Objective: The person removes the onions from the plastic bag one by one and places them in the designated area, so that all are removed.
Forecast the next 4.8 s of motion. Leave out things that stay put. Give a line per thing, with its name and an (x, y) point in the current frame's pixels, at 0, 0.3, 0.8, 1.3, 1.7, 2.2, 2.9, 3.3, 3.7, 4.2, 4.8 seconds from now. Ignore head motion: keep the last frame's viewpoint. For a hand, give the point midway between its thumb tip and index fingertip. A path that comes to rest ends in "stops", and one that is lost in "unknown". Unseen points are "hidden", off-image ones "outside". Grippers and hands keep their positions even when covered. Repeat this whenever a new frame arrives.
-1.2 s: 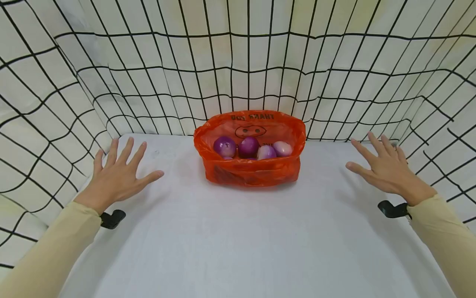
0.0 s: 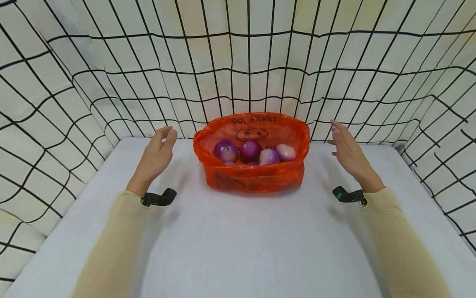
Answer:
red plastic bag: (251, 153) (251, 153) (251, 153) (251, 153) (252, 154) (252, 157) (252, 157) (251, 160) (251, 163) (251, 173) (252, 189)
large white and purple onion: (269, 157) (269, 157) (269, 157) (269, 158) (268, 159) (267, 161) (267, 163) (266, 165) (266, 169) (266, 179) (267, 196)
pale yellow onion: hidden hidden hidden hidden hidden hidden hidden (284, 173) (285, 178) (286, 189) (287, 209)
left hand: (166, 129) (172, 134) (184, 144) (192, 146) (194, 147) (195, 149) (192, 146) (192, 148) (193, 152) (191, 161) (186, 176)
right hand: (322, 125) (316, 128) (304, 138) (299, 142) (296, 144) (295, 144) (296, 144) (293, 147) (294, 150) (296, 160) (299, 177)

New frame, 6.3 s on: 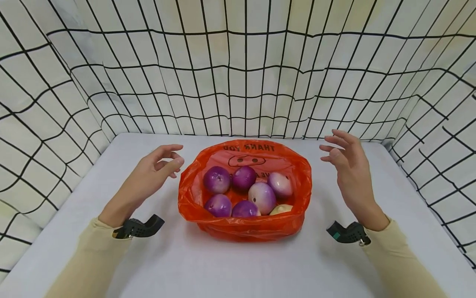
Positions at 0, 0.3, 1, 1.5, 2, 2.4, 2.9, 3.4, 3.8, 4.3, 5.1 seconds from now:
large white and purple onion: (262, 198) (262, 198) (262, 198) (262, 198) (260, 197) (257, 199) (256, 199) (258, 192) (259, 187) (266, 177) (289, 158)
left hand: (175, 153) (182, 150) (189, 164) (188, 163) (189, 163) (189, 164) (188, 164) stops
right hand: (318, 141) (290, 141) (253, 181) (254, 187) (254, 190) (249, 198) (247, 199) (251, 192) (254, 186) (261, 178) (285, 159)

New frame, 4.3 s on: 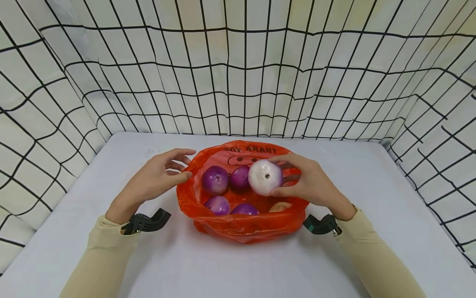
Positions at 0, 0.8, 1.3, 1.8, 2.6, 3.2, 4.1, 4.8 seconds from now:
large white and purple onion: (266, 177) (287, 159) (309, 156) (326, 153) (341, 154) (341, 161) (340, 169) (335, 171)
right hand: (261, 177) (285, 158) (305, 155) (319, 152) (333, 154) (332, 159) (330, 167) (332, 167)

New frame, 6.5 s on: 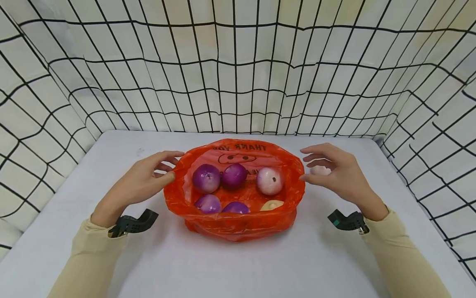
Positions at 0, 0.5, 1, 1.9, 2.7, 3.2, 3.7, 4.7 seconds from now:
right hand: (292, 165) (264, 175) (251, 188) (259, 209) (257, 208) (260, 210) (260, 212) (264, 200)

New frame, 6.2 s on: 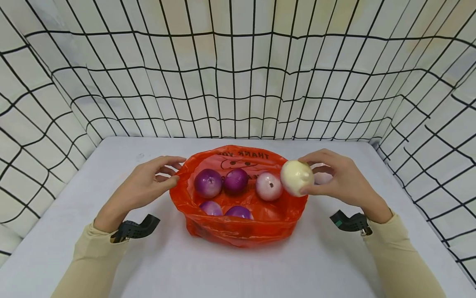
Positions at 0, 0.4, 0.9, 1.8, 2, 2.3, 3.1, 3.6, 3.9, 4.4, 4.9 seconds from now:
pale yellow onion: (297, 178) (308, 169) (323, 159) (342, 154) (346, 156) (351, 160) (351, 166) (349, 171) (349, 173) (347, 174) (347, 177)
right hand: (290, 177) (302, 167) (316, 157) (335, 153) (340, 154) (344, 157) (343, 165) (339, 168) (338, 170) (338, 172) (343, 168)

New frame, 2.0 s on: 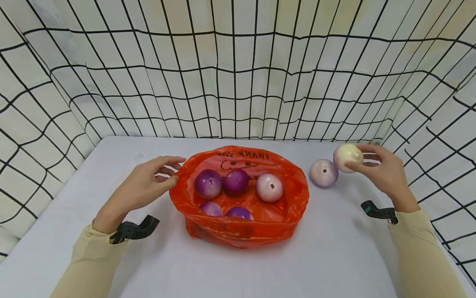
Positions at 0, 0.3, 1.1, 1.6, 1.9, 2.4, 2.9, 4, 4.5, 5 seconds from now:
pale yellow onion: (348, 158) (353, 162) (353, 168) (351, 173) (350, 175) (349, 176) stops
right hand: (341, 156) (345, 159) (344, 166) (340, 170) (339, 172) (339, 173) (344, 170) (326, 162) (307, 160) (286, 163)

